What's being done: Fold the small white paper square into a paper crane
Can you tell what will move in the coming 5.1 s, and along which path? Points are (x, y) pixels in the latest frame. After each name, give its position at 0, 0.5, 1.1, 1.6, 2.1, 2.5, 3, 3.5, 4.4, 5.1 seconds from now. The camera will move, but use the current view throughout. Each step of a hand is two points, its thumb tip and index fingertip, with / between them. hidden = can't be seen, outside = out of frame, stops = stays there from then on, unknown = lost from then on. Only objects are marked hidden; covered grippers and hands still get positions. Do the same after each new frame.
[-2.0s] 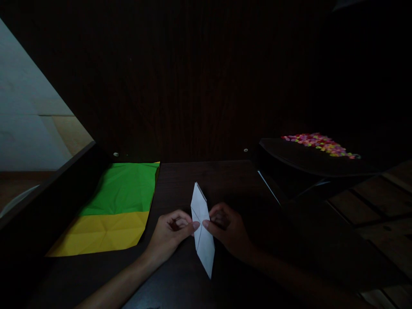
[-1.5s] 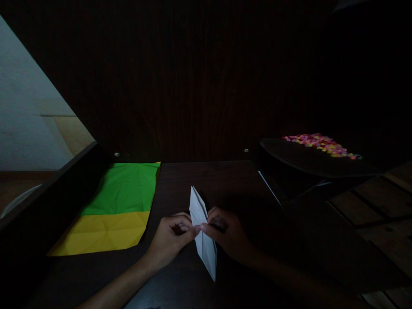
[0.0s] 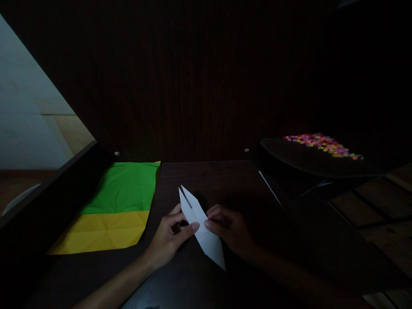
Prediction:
folded white origami paper: (202, 227) (201, 222) (199, 230) (200, 247) (201, 249) (198, 235) (199, 233) (201, 232) (200, 233) (200, 236)
left hand: (200, 224)/(206, 222) (200, 223)/(205, 219) (202, 226)/(205, 220) (206, 243)/(213, 232) (207, 244)/(210, 244) (201, 223)/(204, 223) (197, 219)/(195, 217) (195, 230)/(197, 219) (198, 221)/(196, 226) (200, 224)/(198, 213)
right hand: (205, 224)/(208, 224) (204, 221)/(201, 216) (205, 223)/(204, 217) (200, 233)/(207, 237) (201, 231)/(213, 241) (202, 227)/(205, 221) (207, 221)/(204, 221) (211, 230)/(206, 219) (204, 223)/(208, 223) (203, 224)/(207, 211)

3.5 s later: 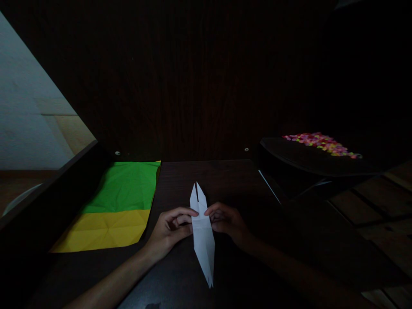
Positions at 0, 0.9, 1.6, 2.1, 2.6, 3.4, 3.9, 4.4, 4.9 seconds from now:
folded white origami paper: (202, 230) (201, 231) (201, 234) (200, 239) (201, 242) (201, 240) (200, 236) (202, 233) (201, 227)
left hand: (196, 228)/(198, 217) (199, 219)/(197, 224) (201, 222)/(198, 211) (202, 221)/(205, 227) (201, 221)/(202, 235) (202, 224)/(198, 232) (199, 220)/(190, 216) (200, 223)/(206, 224) (199, 219)/(206, 212)
right hand: (212, 227)/(207, 218) (205, 221)/(209, 221) (204, 222)/(208, 210) (203, 222)/(208, 230) (205, 217)/(211, 235) (201, 225)/(209, 234) (203, 224)/(208, 234) (204, 225)/(201, 227) (205, 219)/(201, 221)

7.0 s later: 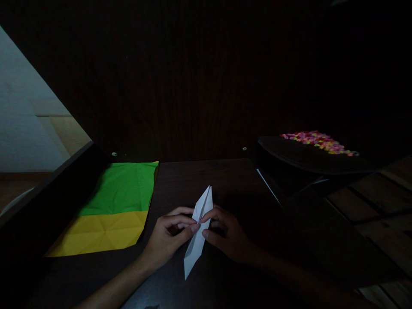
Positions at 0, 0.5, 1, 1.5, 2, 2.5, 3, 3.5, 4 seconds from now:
left hand: (197, 227)/(200, 230) (192, 219)/(193, 219) (191, 215)/(194, 215) (195, 217)/(194, 208) (195, 222)/(194, 214) (195, 221)/(193, 218) (196, 219)/(193, 215) (198, 222)/(194, 217) (202, 228)/(201, 229)
right hand: (205, 232)/(202, 225) (205, 223)/(204, 224) (207, 228)/(200, 225) (203, 225)/(204, 214) (201, 231)/(201, 229) (202, 230)/(202, 228) (203, 222)/(204, 220) (206, 219)/(209, 207) (205, 222)/(202, 216)

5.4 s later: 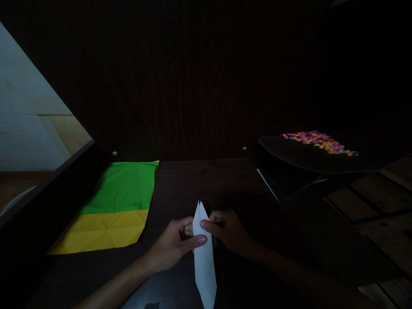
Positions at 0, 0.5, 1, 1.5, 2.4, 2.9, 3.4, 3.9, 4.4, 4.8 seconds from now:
folded white origami paper: (204, 250) (203, 252) (200, 236) (201, 231) (202, 229) (197, 217) (197, 205) (196, 207) (197, 210) (199, 215)
left hand: (210, 240)/(210, 236) (208, 240)/(207, 245) (202, 226)/(200, 223) (199, 221)/(200, 221) (200, 236)/(198, 220) (197, 227)/(197, 222) (198, 222)/(198, 231) (199, 222)/(197, 227) (199, 221)/(192, 205) (200, 221)/(203, 221)
right hand: (201, 222)/(210, 235) (200, 225)/(200, 227) (202, 226)/(206, 221) (205, 220)/(201, 222) (208, 217)/(205, 214) (206, 230)/(202, 220) (203, 223)/(204, 224) (203, 220)/(208, 218) (203, 221)/(207, 208) (203, 220)/(203, 208)

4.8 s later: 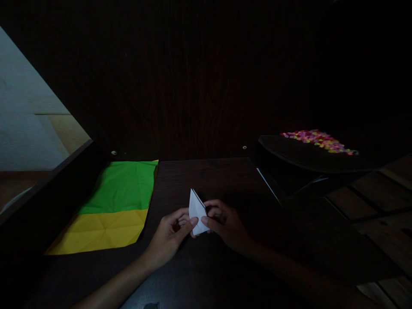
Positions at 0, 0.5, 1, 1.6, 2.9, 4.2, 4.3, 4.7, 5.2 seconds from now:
folded white origami paper: (198, 215) (198, 216) (198, 218) (200, 216) (204, 209) (200, 211) (200, 212) (199, 221) (198, 231)
left hand: (199, 220)/(203, 221) (198, 221)/(197, 227) (199, 221)/(194, 230) (202, 227)/(200, 224) (201, 228)/(202, 217) (195, 222)/(197, 209) (196, 222)/(199, 216) (194, 223)/(195, 226) (194, 228)/(206, 223)
right hand: (203, 219)/(202, 208) (202, 218)/(200, 211) (204, 216)/(204, 225) (205, 215)/(207, 225) (201, 220)/(203, 220) (204, 221)/(208, 209) (204, 222)/(207, 209) (203, 224)/(201, 224) (208, 224)/(198, 227)

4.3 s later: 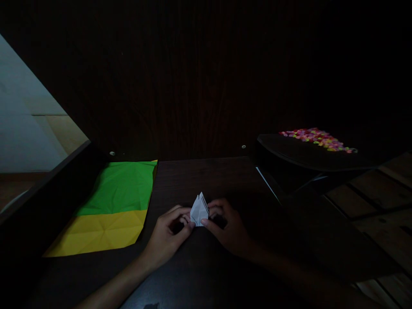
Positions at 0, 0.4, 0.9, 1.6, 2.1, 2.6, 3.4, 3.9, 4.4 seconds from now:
folded white origami paper: (200, 212) (198, 221) (198, 231) (200, 234) (201, 235) (200, 233) (200, 218) (200, 210) (203, 213)
left hand: (195, 222)/(198, 216) (193, 223)/(194, 226) (194, 228)/(205, 223) (195, 231)/(198, 238) (196, 234)/(196, 241) (197, 234)/(197, 243) (197, 229)/(198, 214) (197, 222)/(193, 211) (193, 220)/(198, 218)
right hand: (204, 222)/(206, 209) (202, 224)/(200, 224) (207, 224)/(197, 227) (202, 233)/(198, 234) (204, 239)/(197, 242) (202, 245)/(198, 243) (203, 221)/(205, 226) (201, 219)/(202, 215) (202, 216)/(200, 215)

